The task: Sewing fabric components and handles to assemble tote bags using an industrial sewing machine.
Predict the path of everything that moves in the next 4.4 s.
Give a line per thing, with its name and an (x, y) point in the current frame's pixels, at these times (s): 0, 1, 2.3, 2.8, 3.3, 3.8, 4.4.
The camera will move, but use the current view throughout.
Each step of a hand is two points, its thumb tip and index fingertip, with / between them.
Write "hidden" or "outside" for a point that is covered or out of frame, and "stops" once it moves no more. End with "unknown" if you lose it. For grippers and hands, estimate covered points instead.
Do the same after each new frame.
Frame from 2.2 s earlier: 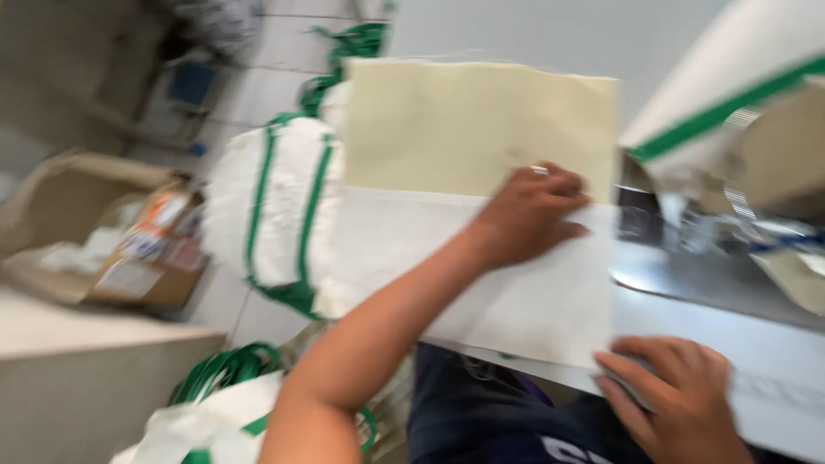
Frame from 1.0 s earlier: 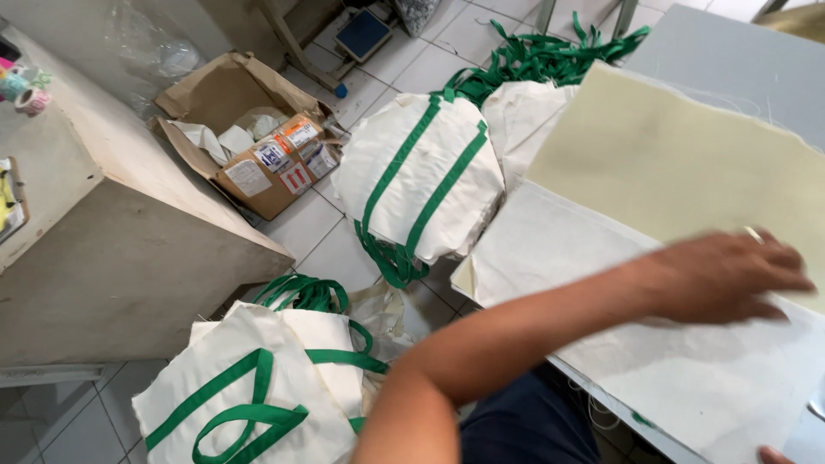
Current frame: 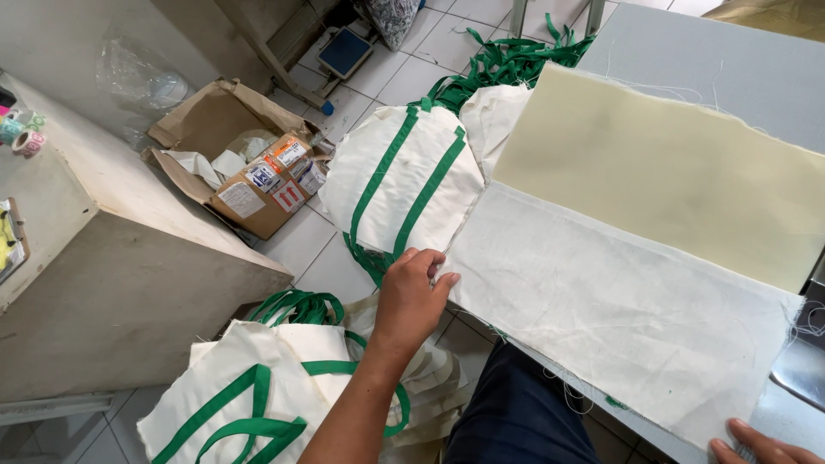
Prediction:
beige and white fabric tote panel: (638, 238) (637, 241) (615, 233) (620, 279) (660, 321) (666, 325) (657, 332)
left hand: (454, 276)/(445, 262) (448, 273)/(445, 256) (731, 395)/(744, 309) outside/(764, 361) outside outside outside

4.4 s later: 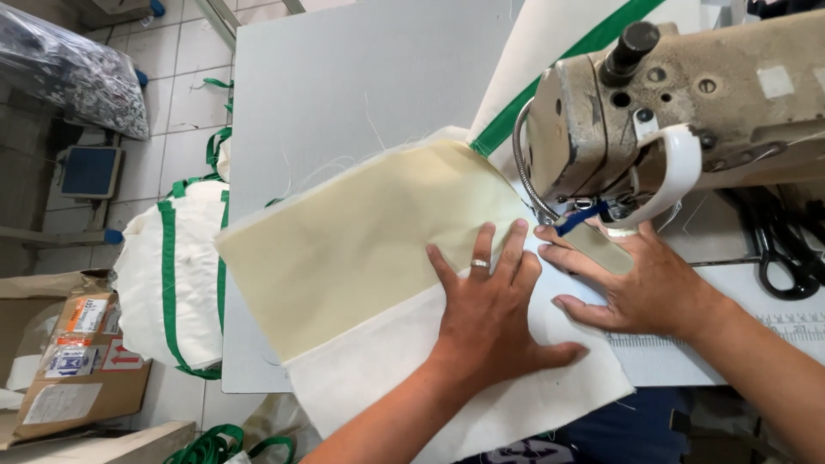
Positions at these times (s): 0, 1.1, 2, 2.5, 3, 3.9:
beige and white fabric tote panel: (415, 294) (401, 199) (400, 193) stops
white tote panel with green straps: (554, 52) (554, 52) (554, 52) (521, 33) (519, 36) (520, 28)
black tailor scissors: (776, 238) hidden hidden (649, 242) (656, 237) (680, 233)
left hand: (581, 353)/(530, 261) (526, 292)/(527, 175) (493, 159)/(515, 141) (532, 134)/(513, 149) (529, 132)/(505, 148) (526, 122)/(520, 139)
right hand: (561, 297)/(546, 248) (669, 246)/(687, 209) unknown

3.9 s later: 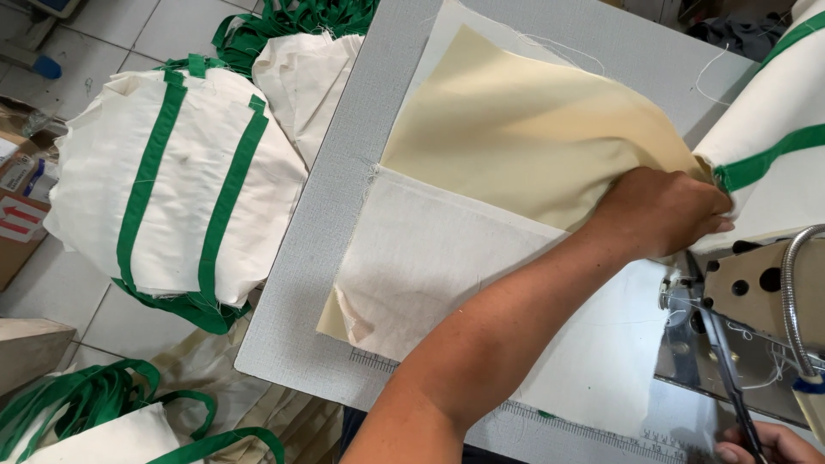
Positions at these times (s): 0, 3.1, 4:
beige and white fabric tote panel: (518, 217) (504, 205) (504, 214)
white tote panel with green straps: (773, 129) outside hidden
black tailor scissors: (724, 361) hidden outside
left hand: (730, 224)/(702, 234) outside (665, 454)/(680, 406)

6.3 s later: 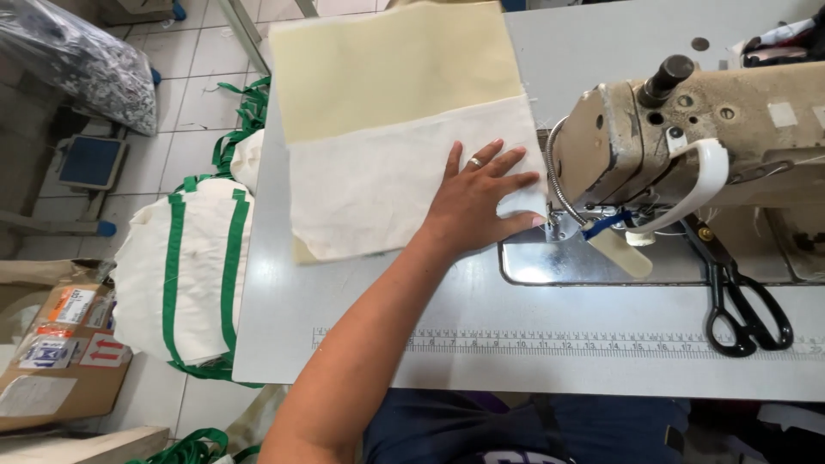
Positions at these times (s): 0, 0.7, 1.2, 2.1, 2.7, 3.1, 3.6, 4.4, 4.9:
beige and white fabric tote panel: (410, 122) (380, 307) (376, 342) (409, 345) (405, 305) (403, 298) (411, 300) (410, 248) (411, 248)
left hand: (535, 221)/(535, 179) (521, 316)/(523, 283) (526, 320)/(537, 297) (570, 345)/(557, 288) (563, 285)/(549, 228) (559, 292)/(545, 219) (548, 350)/(541, 275) (556, 369)/(550, 298) (557, 365)/(550, 287)

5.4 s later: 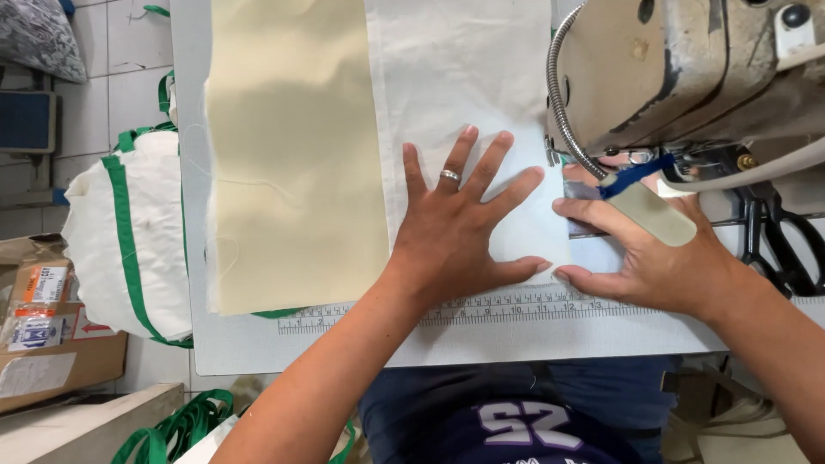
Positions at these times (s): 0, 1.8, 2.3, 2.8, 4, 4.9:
beige and white fabric tote panel: (380, 142) (360, 39) (383, 304) (406, 334) (398, 198) (394, 129)
left hand: (542, 269)/(535, 179) (535, 162)/(520, 61) (483, 285)/(467, 225) (536, 329)/(527, 275) (537, 177)/(532, 109) (538, 245)/(543, 159)

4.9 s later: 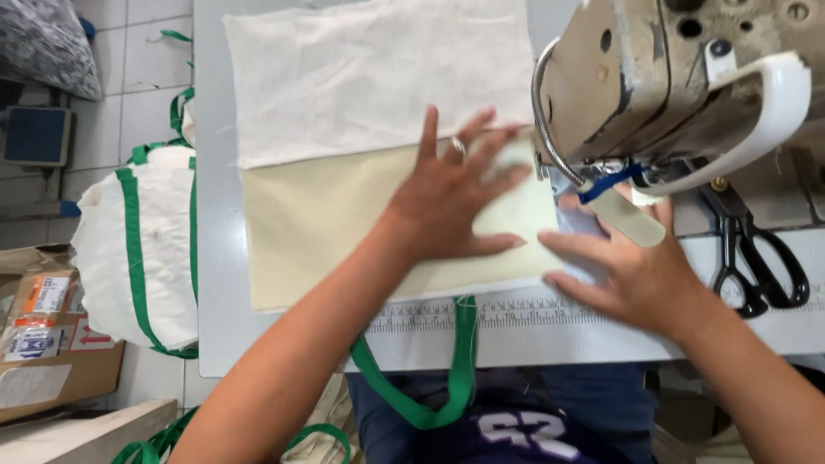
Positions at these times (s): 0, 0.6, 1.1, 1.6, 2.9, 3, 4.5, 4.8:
beige and white fabric tote panel: (391, 148) (381, 129) (365, 71) (364, 76) (337, 214) (341, 239) (408, 260) (402, 248)
left hand: (521, 255)/(525, 176) (499, 259)/(521, 247) (489, 186)/(518, 179) (404, 252)/(389, 185) (388, 347)/(399, 335) (400, 357)/(409, 330) (535, 291)/(539, 198) (544, 356)/(544, 297)
right hand: (552, 285)/(545, 241) (560, 300)/(547, 259) (632, 304)/(630, 235) (709, 424)/(691, 365) (374, 454)/(371, 442) unknown

